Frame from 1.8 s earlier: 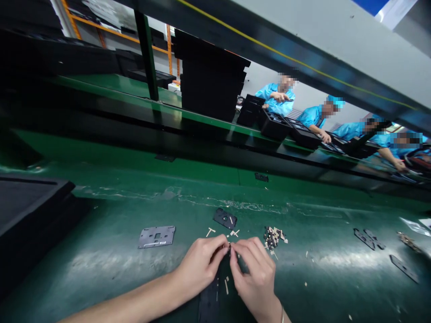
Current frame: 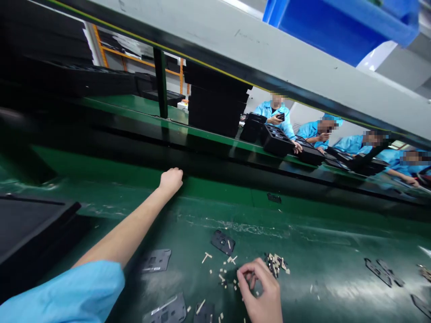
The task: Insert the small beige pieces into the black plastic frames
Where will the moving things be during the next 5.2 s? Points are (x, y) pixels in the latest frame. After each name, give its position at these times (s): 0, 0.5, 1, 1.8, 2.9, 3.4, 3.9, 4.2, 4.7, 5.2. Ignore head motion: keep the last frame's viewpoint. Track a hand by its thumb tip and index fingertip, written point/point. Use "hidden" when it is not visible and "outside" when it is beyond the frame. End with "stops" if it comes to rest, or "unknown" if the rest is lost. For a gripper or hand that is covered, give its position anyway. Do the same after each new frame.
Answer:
black plastic frame: (203, 243) (242, 304) (237, 317) (230, 303) (226, 296) (228, 296) (237, 301) (237, 307) (235, 296) (221, 301)
small thin dark insert piece: hidden hidden (250, 280) (238, 280) (236, 279) (235, 278) (235, 274) (237, 280) hidden hidden
left hand: (190, 177)/(188, 174) (243, 299)/(237, 288) (245, 296)/(234, 293) (235, 296)/(228, 298) (232, 301)/(220, 304) (229, 299)/(219, 304) (236, 297)/(230, 301) (235, 303)/(225, 308) (239, 306)/(237, 259) (228, 297)/(246, 260)
right hand: (242, 272)/(241, 281) (244, 286)/(244, 294) (250, 285)/(251, 292) (240, 287)/(239, 294) (238, 286)/(238, 293) (237, 285)/(237, 294) (243, 274)/(237, 279) (236, 289)/(241, 293) (242, 288)/(245, 293) (240, 297)/(245, 301)

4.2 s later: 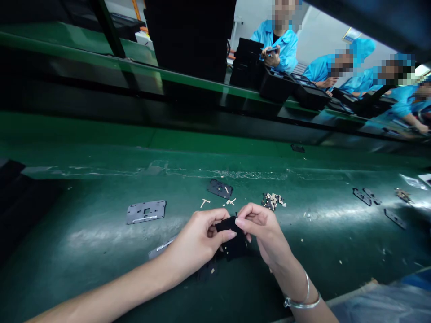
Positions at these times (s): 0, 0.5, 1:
black plastic frame: (232, 237) (232, 220) (230, 224)
left hand: (236, 232)/(226, 236) (239, 233)/(235, 197) (227, 229)/(244, 195)

